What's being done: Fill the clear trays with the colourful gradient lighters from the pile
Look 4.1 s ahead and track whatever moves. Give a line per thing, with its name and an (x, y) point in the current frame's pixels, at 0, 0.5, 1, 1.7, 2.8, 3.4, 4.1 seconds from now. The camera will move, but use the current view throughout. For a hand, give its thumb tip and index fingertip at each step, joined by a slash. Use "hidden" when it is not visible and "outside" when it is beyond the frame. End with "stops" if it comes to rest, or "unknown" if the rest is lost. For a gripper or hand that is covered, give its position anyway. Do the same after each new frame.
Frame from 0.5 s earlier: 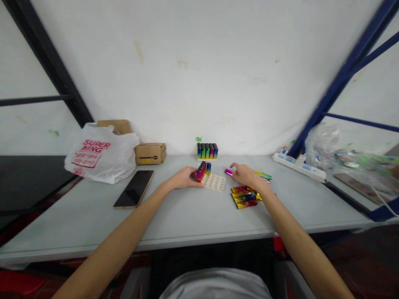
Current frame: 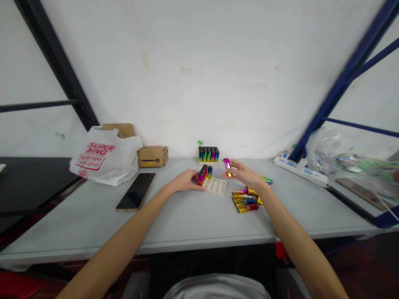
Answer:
magenta and gold gradient lighter: (228, 167) (225, 166) (227, 171) (218, 174) (210, 171) stops
green and gold gradient lighter: (267, 179) (267, 179) (267, 179) (267, 179) (267, 179) (260, 172) (252, 165)
right hand: (226, 170)/(224, 164) (219, 165)/(219, 168) (221, 169)/(226, 177) (216, 169)/(217, 175) (209, 176)/(212, 177) (258, 174)/(255, 174) (247, 166)/(246, 169)

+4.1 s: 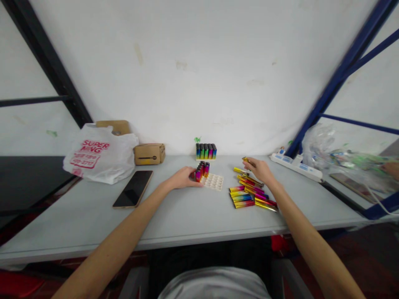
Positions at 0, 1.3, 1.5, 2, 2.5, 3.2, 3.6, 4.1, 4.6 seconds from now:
green and gold gradient lighter: (249, 161) (220, 170) (220, 170) (213, 169) (209, 171) (206, 170) stops
silver and gold gradient lighter: (241, 171) (241, 171) (241, 171) (241, 171) (241, 171) (241, 171) (239, 170) (231, 157) (226, 158)
right hand: (244, 162)/(243, 166) (212, 166)/(220, 175) (215, 169)/(220, 176) (211, 167)/(212, 172) (209, 170)/(210, 173) (206, 172)/(211, 175) (241, 169)/(243, 168) (229, 155)/(232, 156) (223, 154)/(223, 157)

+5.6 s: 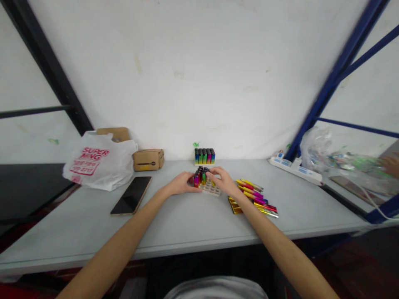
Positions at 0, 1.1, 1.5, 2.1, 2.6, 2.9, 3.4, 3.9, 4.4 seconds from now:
red and gold gradient lighter: hidden hidden hidden (249, 182) (242, 171) (230, 163) (219, 170) (221, 174) (211, 181)
right hand: (207, 173)/(208, 176) (200, 180)/(206, 178) (228, 171)/(231, 176) (248, 184)/(247, 182) (243, 173)/(240, 172) (231, 158)/(229, 161) (214, 165)/(217, 175) (214, 171)/(218, 179) (211, 169)/(215, 181)

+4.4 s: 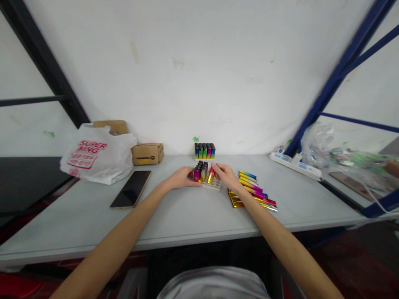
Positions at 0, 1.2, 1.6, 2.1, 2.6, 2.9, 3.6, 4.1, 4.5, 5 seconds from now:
red and gold gradient lighter: (211, 175) (200, 178) stops
magenta and gold gradient lighter: hidden hidden (259, 187) (254, 170) (227, 160) (221, 164) (219, 164) (212, 171) stops
right hand: (211, 164)/(215, 176) (235, 168)/(238, 176) (255, 194)/(252, 188) (253, 173)/(251, 168) (223, 153)/(221, 158) (215, 159)/(219, 168) (214, 162)/(214, 169) (208, 169)/(212, 175) (207, 175)/(211, 177) (247, 168)/(244, 168)

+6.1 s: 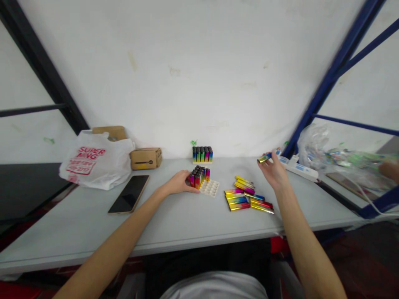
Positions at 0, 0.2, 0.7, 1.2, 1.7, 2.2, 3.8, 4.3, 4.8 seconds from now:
blue and gold gradient lighter: (266, 157) (246, 160) (220, 174) (217, 173) (221, 174) (211, 172) (207, 175) stops
right hand: (271, 150)/(267, 156) (248, 149)/(245, 155) (218, 166)/(220, 176) (216, 163)/(212, 169) (218, 167)/(219, 176) (211, 171)/(210, 173) (251, 172)/(251, 178) (246, 180)/(246, 181) (247, 176)/(247, 177)

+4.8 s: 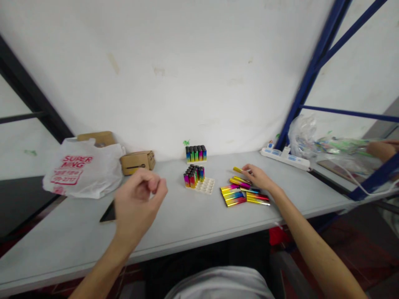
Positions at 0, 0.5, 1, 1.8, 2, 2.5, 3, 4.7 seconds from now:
silver and gold gradient lighter: (241, 171) (227, 157) (213, 164) (210, 167) (208, 174) (202, 177) stops
gold gradient lighter: hidden hidden (242, 180) (242, 180) (242, 180) (242, 180) hidden (211, 168)
left hand: (168, 179)/(160, 187) (187, 193)/(187, 174) (194, 192)/(192, 176) (197, 192)/(194, 178) (196, 192)/(194, 178) (196, 192)/(193, 179) stops
right hand: (241, 172)/(242, 172) (226, 152)/(225, 157) (207, 162)/(215, 171) (208, 166)/(211, 172) (206, 170)/(213, 177) (200, 178)/(203, 179) (227, 172)/(229, 175) (208, 165)/(213, 175)

